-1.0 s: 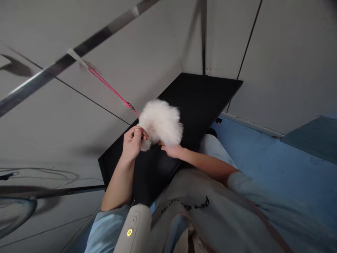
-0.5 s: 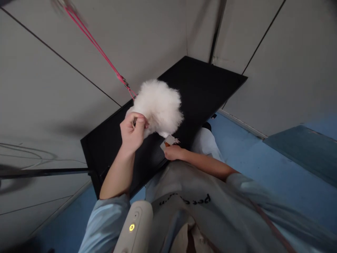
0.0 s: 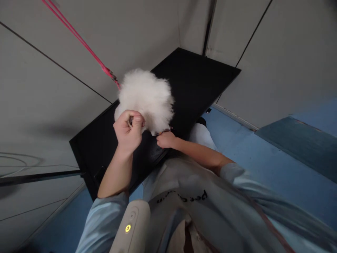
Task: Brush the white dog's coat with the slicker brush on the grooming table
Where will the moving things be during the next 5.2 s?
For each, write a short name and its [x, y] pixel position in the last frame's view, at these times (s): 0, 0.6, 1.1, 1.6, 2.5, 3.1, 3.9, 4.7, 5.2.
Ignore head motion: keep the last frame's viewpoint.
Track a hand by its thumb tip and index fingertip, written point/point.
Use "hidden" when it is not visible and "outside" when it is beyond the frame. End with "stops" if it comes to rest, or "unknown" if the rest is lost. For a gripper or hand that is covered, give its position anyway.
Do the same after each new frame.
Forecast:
slicker brush with orange handle: [165, 134] [165, 123] [180, 108] [183, 109] [181, 109] [166, 120] [149, 113] [154, 121] [155, 130]
small white dog: [145, 102] [133, 98] [140, 120] [136, 122] [130, 125] [131, 128] [130, 134] [125, 136] [123, 134]
left hand: [139, 114]/[142, 120] [134, 127]/[135, 130] [152, 159]/[155, 152] [148, 98]/[154, 102] [148, 99]/[151, 99] [169, 136]/[169, 136] [171, 148]/[169, 141] [170, 148]/[168, 141] [166, 153]/[165, 146]
right hand: [160, 146]/[162, 146] [166, 139]/[167, 141] [174, 118]/[174, 115] [177, 113]/[178, 111] [179, 111]/[178, 111] [166, 118]/[166, 118] [148, 123]/[150, 121] [154, 120]/[155, 120] [156, 124]/[157, 123]

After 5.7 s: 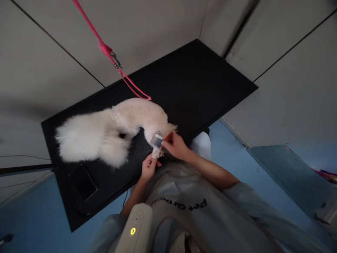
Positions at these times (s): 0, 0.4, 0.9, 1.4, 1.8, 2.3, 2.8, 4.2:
slicker brush with orange handle: [161, 140] [161, 139] [159, 140] [142, 131] [135, 129] [142, 118] [153, 129] [163, 109]
small white dog: [113, 130] [111, 129] [114, 129] [114, 130] [113, 128] [109, 130] [106, 129] [130, 125]
left hand: [157, 157]/[158, 157] [151, 154]/[155, 157] [155, 153]/[156, 152] [160, 157]/[164, 151] [165, 159]/[169, 152] [167, 158]/[170, 151] [166, 157]/[169, 150] [143, 100]/[141, 103]
right hand: [163, 140]/[163, 139] [162, 141]/[162, 138] [162, 138]/[162, 137] [144, 134]/[146, 131] [138, 135]/[140, 132] [140, 127]/[143, 123] [154, 126]/[156, 124] [161, 107]/[163, 109]

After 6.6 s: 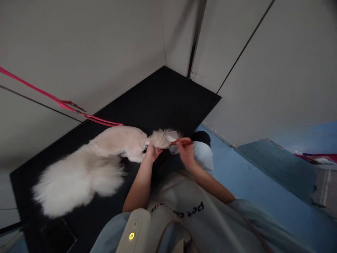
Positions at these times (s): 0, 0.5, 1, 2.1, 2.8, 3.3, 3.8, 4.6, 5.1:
slicker brush with orange handle: [178, 143] [171, 139] [178, 130] [168, 136] [167, 122] [160, 135] [181, 118] [194, 114] [175, 135]
left hand: [156, 140]/[162, 140] [158, 137]/[162, 133] [159, 142]/[163, 138] [151, 139]/[153, 140] [149, 138]/[153, 136] [150, 137]/[155, 133] [152, 136]/[159, 133] [157, 135]/[162, 131] [162, 136]/[167, 132]
right hand: [179, 141]/[180, 141] [178, 131]/[179, 131] [174, 130]/[175, 130] [167, 131]/[168, 131] [167, 120]/[168, 119] [165, 123]/[167, 123] [178, 119]/[179, 119] [190, 116]/[192, 116] [182, 124]/[182, 123]

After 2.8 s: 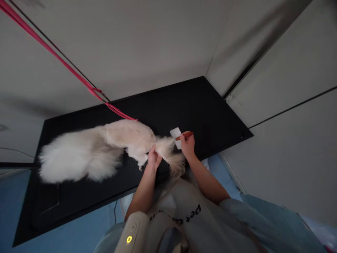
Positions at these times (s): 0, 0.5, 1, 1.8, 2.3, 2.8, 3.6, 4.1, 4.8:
slicker brush with orange handle: [180, 137] [167, 148] [196, 140] [213, 143] [181, 155] [195, 150] [178, 155] [171, 137] [199, 142]
left hand: [156, 144]/[160, 143] [158, 143]/[164, 141] [160, 143]/[168, 143] [165, 145]/[171, 143] [169, 147]/[176, 146] [170, 149]/[176, 146] [167, 154]/[172, 152] [174, 161]/[177, 166] [161, 142]/[164, 140]
right hand: [180, 135]/[182, 135] [178, 138]/[179, 138] [193, 139]/[194, 140] [207, 143]/[209, 143] [195, 148]/[195, 147] [194, 149]/[196, 147] [188, 145]/[190, 144] [170, 136]/[171, 135] [194, 143]/[195, 143]

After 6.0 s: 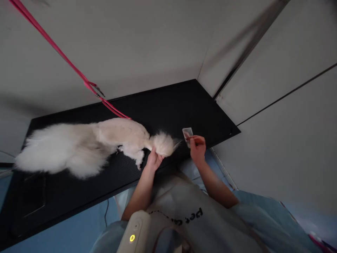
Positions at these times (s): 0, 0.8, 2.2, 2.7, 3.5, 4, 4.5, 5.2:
slicker brush with orange handle: [191, 138] [191, 139] [168, 136] [164, 142] [171, 144] [183, 135] [163, 150] [168, 150]
left hand: [155, 144]/[162, 142] [156, 147]/[165, 147] [165, 159]/[166, 158] [156, 156]/[154, 153] [152, 143]/[156, 140] [151, 143]/[156, 139] [154, 144]/[160, 143] [157, 144]/[163, 143]
right hand: [185, 142]/[186, 143] [185, 146]/[186, 146] [167, 134]/[168, 134] [164, 137]/[167, 138] [172, 140]/[174, 140] [178, 138]/[179, 139] [169, 146]/[171, 146] [173, 148]/[173, 148]

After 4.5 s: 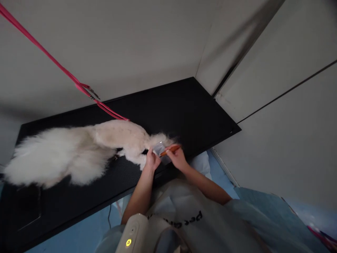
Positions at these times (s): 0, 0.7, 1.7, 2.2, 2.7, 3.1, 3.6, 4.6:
slicker brush with orange handle: [165, 152] [170, 152] [175, 165] [178, 150] [153, 146] [164, 135] [188, 121] [163, 134]
small white dog: [88, 150] [88, 152] [93, 149] [92, 150] [98, 144] [95, 147] stops
left hand: [155, 145]/[161, 144] [157, 146]/[164, 144] [162, 147]/[172, 146] [157, 138]/[155, 141] [145, 128]/[148, 127] [138, 129]/[146, 129] [127, 130]/[136, 125] [126, 139]/[140, 132]
right hand: [171, 148]/[172, 148] [175, 150]/[175, 149] [173, 155]/[172, 151] [173, 139]/[173, 138] [158, 143]/[159, 142] [165, 137]/[168, 137] [181, 128]/[181, 129] [165, 139]/[165, 140]

